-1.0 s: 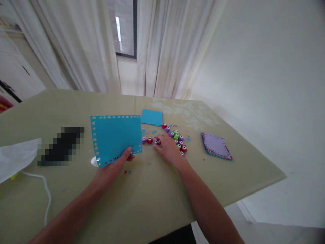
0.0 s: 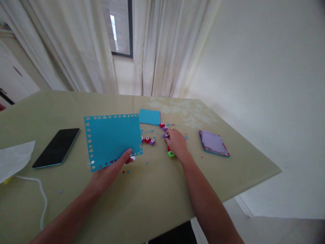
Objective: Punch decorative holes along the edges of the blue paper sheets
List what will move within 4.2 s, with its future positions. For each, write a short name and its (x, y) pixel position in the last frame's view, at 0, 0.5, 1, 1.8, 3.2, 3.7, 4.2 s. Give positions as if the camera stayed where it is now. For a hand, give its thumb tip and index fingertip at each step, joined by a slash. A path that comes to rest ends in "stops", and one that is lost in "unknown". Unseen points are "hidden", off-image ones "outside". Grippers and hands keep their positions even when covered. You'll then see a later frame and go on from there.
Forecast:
blue paper sheet with punched edges: (113, 140) (116, 140) (119, 142) (120, 141) (117, 140) stops
purple craft punch: (166, 136) (151, 135) (145, 141) (145, 142) (160, 139) (152, 139) (152, 139)
right hand: (166, 137)/(165, 134) (151, 134)/(153, 132) (141, 141)/(143, 140) (140, 144)/(142, 141) (159, 141)/(158, 137) (168, 136)/(170, 136) (169, 141)/(167, 139)

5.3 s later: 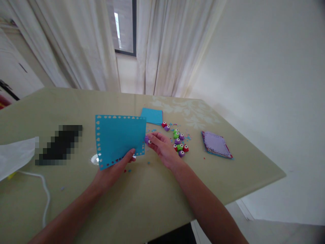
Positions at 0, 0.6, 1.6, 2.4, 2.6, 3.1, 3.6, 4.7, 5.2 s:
purple craft punch: (148, 140) (147, 142) (147, 140) (150, 147) stops
green craft punch: (176, 136) (176, 136) (176, 136) (176, 134) (176, 134) (157, 133) (148, 135) stops
right hand: (149, 135)/(148, 137) (148, 135)/(146, 139) (144, 140)/(145, 136) (173, 131)/(175, 129) (174, 136)/(175, 133) (155, 137)/(156, 128) (145, 141)/(148, 132) (146, 141)/(152, 133) (146, 141)/(152, 134)

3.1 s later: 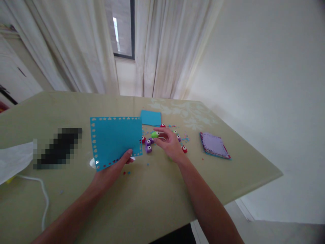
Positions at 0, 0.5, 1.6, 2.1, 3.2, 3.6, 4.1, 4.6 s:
blue paper sheet with punched edges: (117, 140) (117, 141) (119, 141) (120, 141) (124, 141) stops
green craft punch: (155, 135) (146, 137) (147, 137) (147, 137) (145, 140) (145, 142) stops
right hand: (154, 139)/(154, 130) (144, 143)/(146, 134) (144, 143)/(151, 135) (144, 143)/(151, 136) (144, 143)/(147, 137) (145, 141)/(146, 139) (144, 143)/(145, 140) (142, 146)/(144, 141)

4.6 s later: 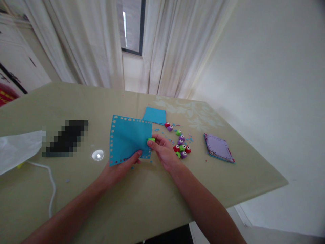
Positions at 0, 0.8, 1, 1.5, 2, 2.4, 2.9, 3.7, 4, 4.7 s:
blue paper sheet with punched edges: (131, 139) (128, 135) (124, 134) (121, 131) (125, 133) (125, 132) (128, 134) (133, 136) (130, 137) (124, 133)
green craft punch: (151, 141) (156, 134) (160, 131) (152, 156) stops
purple craft punch: (183, 155) (183, 155) (183, 155) (183, 155) (186, 159) (161, 135) (152, 138) (154, 140) (152, 139) (166, 158)
left hand: (140, 151)/(137, 157) (139, 147)/(136, 155) (137, 144)/(135, 154) (135, 141)/(134, 149) (135, 141)/(135, 151) (134, 141)/(134, 152) (136, 145)/(135, 156) (138, 149)/(134, 162) (137, 149)/(133, 159) (133, 145)/(132, 154)
right hand: (147, 142)/(148, 138) (152, 136)/(155, 130) (155, 135)/(157, 128) (158, 155)/(155, 149) (185, 161)/(182, 155) (158, 134)/(160, 129) (153, 133)/(150, 136) (147, 137)/(151, 144) (146, 136)/(149, 139) (171, 151)/(167, 146)

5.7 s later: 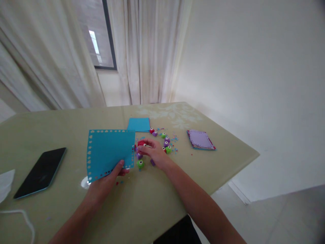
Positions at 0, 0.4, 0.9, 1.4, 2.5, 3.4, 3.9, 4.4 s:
blue paper sheet with punched edges: (111, 152) (114, 154) (118, 155) (121, 155) (120, 152) (123, 143) (120, 147) (117, 145)
red craft punch: (141, 144) (141, 145) (142, 146) (142, 147) (142, 147) (170, 162) stops
left hand: (122, 162)/(123, 168) (124, 164)/(125, 171) (126, 165)/(124, 176) (128, 167)/(125, 179) (129, 164)/(128, 173) (119, 154)/(117, 152) (110, 152)/(100, 143) (113, 155)/(119, 148)
right hand: (136, 148)/(138, 144) (135, 151)/(138, 143) (136, 151)/(139, 146) (137, 149)/(141, 148) (136, 149)/(141, 147) (169, 165)/(167, 158) (169, 164)/(165, 158) (167, 166)/(164, 158)

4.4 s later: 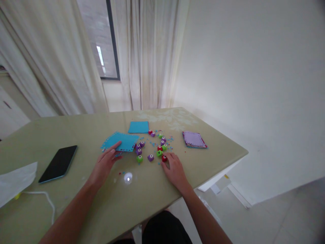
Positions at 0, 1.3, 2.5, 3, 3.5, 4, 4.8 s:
blue paper sheet with punched edges: (120, 142) hidden (121, 149) (124, 150) stops
red craft punch: (165, 158) (150, 145) hidden hidden hidden hidden hidden
purple craft punch: (162, 142) (154, 135) (147, 140) (146, 142) stops
right hand: (163, 162)/(161, 155) (154, 139)/(153, 137) (145, 140)/(144, 139) (143, 143)/(144, 143) (142, 142)/(144, 148) (145, 138)/(146, 143) (143, 141)/(144, 144)

